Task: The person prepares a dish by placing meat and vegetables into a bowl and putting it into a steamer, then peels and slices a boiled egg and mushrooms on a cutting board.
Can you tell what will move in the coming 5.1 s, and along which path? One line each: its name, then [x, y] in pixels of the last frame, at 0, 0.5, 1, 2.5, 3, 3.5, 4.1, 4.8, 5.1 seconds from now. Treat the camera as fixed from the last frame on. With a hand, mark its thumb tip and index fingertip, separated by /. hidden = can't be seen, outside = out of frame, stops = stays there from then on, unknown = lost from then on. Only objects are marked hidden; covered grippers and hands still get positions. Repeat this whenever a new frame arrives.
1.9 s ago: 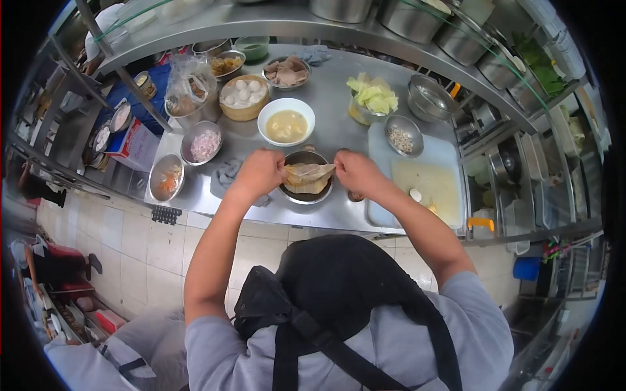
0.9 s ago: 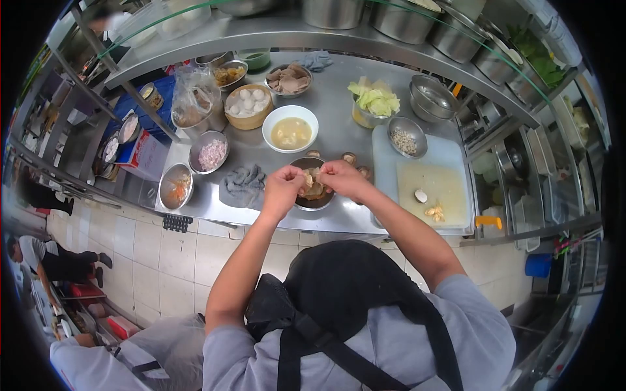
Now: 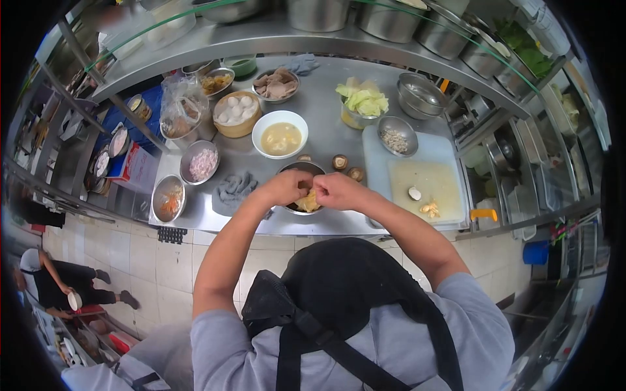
small clear plastic bag: [309, 198] [310, 190] [310, 186] hidden hidden [311, 182] [307, 186] [306, 175] [300, 183]
left hand: [305, 193]/[309, 189] [300, 186]/[299, 182] [304, 183]/[304, 178] [312, 184]/[309, 168] [313, 186]/[312, 169] [311, 188]/[311, 169] [307, 179]/[314, 167] [309, 181]/[313, 161] [310, 177]/[309, 172]
right hand: [320, 197]/[322, 195] [327, 188]/[329, 185] [322, 184]/[326, 180] [312, 180]/[317, 179] [309, 185]/[314, 185] [314, 184]/[320, 184] [314, 180]/[317, 176] [313, 168]/[315, 167] [309, 169]/[306, 165]

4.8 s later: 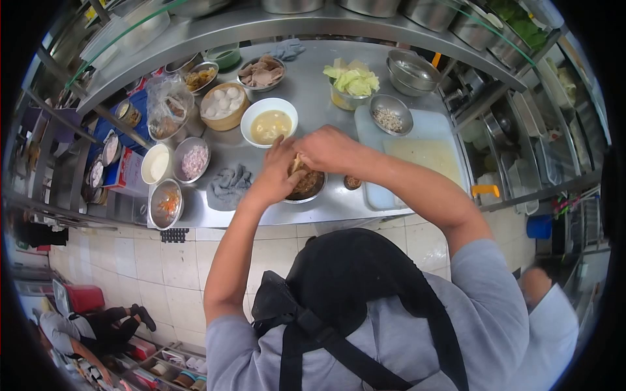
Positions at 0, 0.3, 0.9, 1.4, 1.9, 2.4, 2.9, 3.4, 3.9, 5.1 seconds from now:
small clear plastic bag: [298, 162] [293, 171] [294, 159] [294, 156] [325, 154] [486, 134] hidden hidden hidden hidden
grey cloth: [229, 185] [229, 185] [229, 185] [229, 185] [234, 186] [237, 188] [214, 194] [204, 190] [215, 200] [215, 200]
left hand: [302, 168]/[303, 146] [302, 164]/[301, 158] [296, 171]/[291, 173] [297, 166]/[293, 152] [327, 162]/[331, 141] [245, 195]/[232, 186] [204, 202]/[202, 199] [208, 204]/[200, 196] [204, 113]/[203, 103] [159, 218]/[154, 212]
right hand: [304, 154]/[307, 152] [300, 156]/[297, 152] [300, 151]/[306, 148] [305, 145]/[311, 145] [341, 160]/[342, 155] [484, 137]/[492, 129] [245, 221]/[239, 199] [232, 240]/[223, 218] [320, 213]/[317, 196] [214, 205]/[211, 196]

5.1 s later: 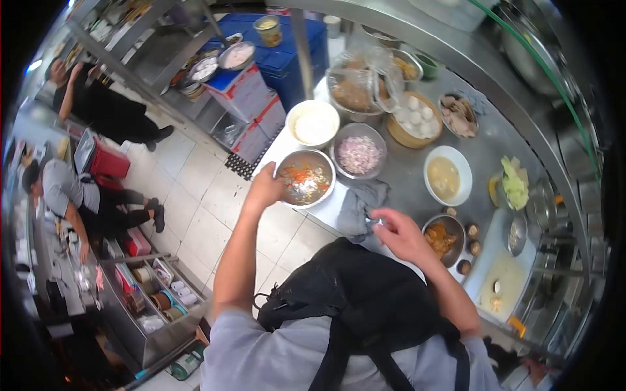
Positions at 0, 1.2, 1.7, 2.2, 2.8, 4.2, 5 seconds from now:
steel bowl of shredded carrot and garnish: [304, 179] [388, 265] [400, 257] [509, 226] [492, 239] hidden hidden
left hand: [278, 180]/[272, 166] [389, 264]/[382, 257] [406, 270]/[400, 264] [452, 262]/[450, 255] [431, 237]/[430, 232] unknown
right hand: [376, 231]/[373, 216] [409, 271]/[404, 236] [419, 266]/[416, 232] [516, 250]/[521, 230] [503, 261]/[507, 239] [504, 315]/[505, 306] [512, 329]/[512, 322]

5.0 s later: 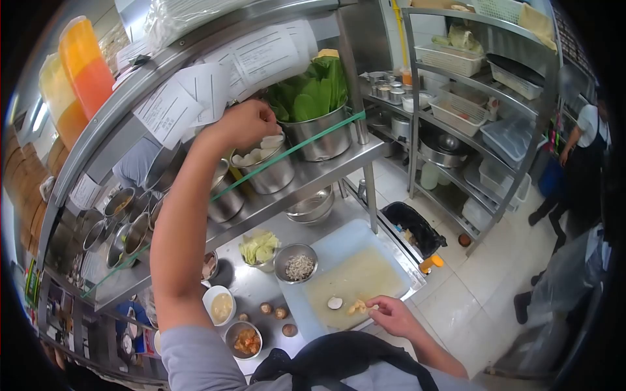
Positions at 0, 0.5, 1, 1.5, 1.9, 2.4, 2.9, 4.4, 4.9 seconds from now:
bok choy: hidden hidden [325, 80] [335, 74] [341, 94] [322, 178] [320, 199] [357, 231] [358, 251]
empty steel mixing bowl: [164, 166] [164, 166] [164, 166] [164, 166] [164, 166] [162, 169] [129, 198] [146, 180] [167, 164]
left hand: [275, 127]/[265, 123] [307, 121]/[295, 113] [317, 108]/[297, 97] [325, 90]/[319, 86] [180, 208]/[176, 202] [157, 189]/[158, 183] [131, 201]/[128, 195] [144, 181]/[140, 178] [132, 173]/[130, 174]
right hand: [369, 312]/[366, 307] [329, 103]/[340, 100] [330, 67]/[333, 78] [318, 110]/[322, 96] [333, 107]/[331, 100] [317, 196]/[316, 185] [312, 221]/[315, 206] [349, 255]/[349, 239] [345, 276]/[348, 256]

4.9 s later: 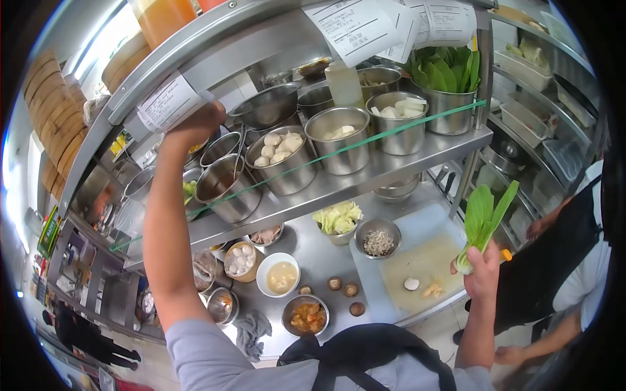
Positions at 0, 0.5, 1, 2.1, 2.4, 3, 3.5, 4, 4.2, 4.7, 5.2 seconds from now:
steel bowl of marinated meat: [305, 316] [305, 316] [305, 316] [312, 325] [361, 331] [471, 295] [511, 202] [506, 143] [488, 125] [431, 78] [412, 61]
bok choy: [483, 225] [476, 242] [395, 268] [302, 321] [356, 322] [467, 279] [499, 198] [495, 146] [477, 129] [423, 84] [407, 67]
left hand: [226, 104]/[219, 108] [227, 157]/[225, 156] [188, 218]/[191, 189] [290, 328]/[291, 323] [332, 330]/[336, 322] [448, 281]/[447, 272] [488, 199]/[487, 191] [485, 152]/[482, 146] [469, 135]/[467, 130] [419, 88]/[418, 87] [403, 70]/[403, 70]
right hand: [472, 248]/[469, 230] [464, 268]/[462, 250] [394, 294]/[387, 282] [398, 365]/[401, 363] [452, 366]/[454, 368] [490, 292]/[489, 291] [516, 270]/[517, 270] [494, 179]/[494, 182] [473, 153]/[471, 155] [426, 92]/[426, 94] [400, 36]/[402, 36]

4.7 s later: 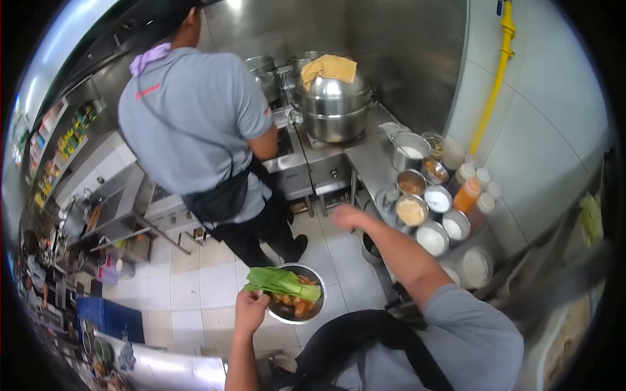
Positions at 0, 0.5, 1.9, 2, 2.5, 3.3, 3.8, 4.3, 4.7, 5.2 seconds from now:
steel bowl of marinated meat: [294, 294] [326, 138] [338, 72] [338, 72] hidden hidden hidden hidden hidden hidden
bok choy: [282, 283] [315, 148] [339, 87] hidden hidden hidden hidden hidden hidden hidden
domed steel steamer lid: [333, 88] [334, 83] [352, 74] [344, 78] [331, 89] hidden hidden hidden hidden hidden
yellow cloth: [329, 69] [329, 66] [349, 55] [340, 60] [327, 72] [318, 88] stops
left hand: [266, 297]/[266, 292] [303, 158]/[301, 159] [317, 84]/[315, 83] [317, 90]/[317, 89] [297, 172]/[294, 177] [324, 361]/[323, 364] outside outside unknown
right hand: [334, 222]/[335, 225] [331, 61]/[338, 60] [350, 45]/[360, 43] [340, 50]/[349, 49] [328, 61]/[336, 59] [314, 270]/[307, 271] [320, 333]/[318, 329] outside outside outside

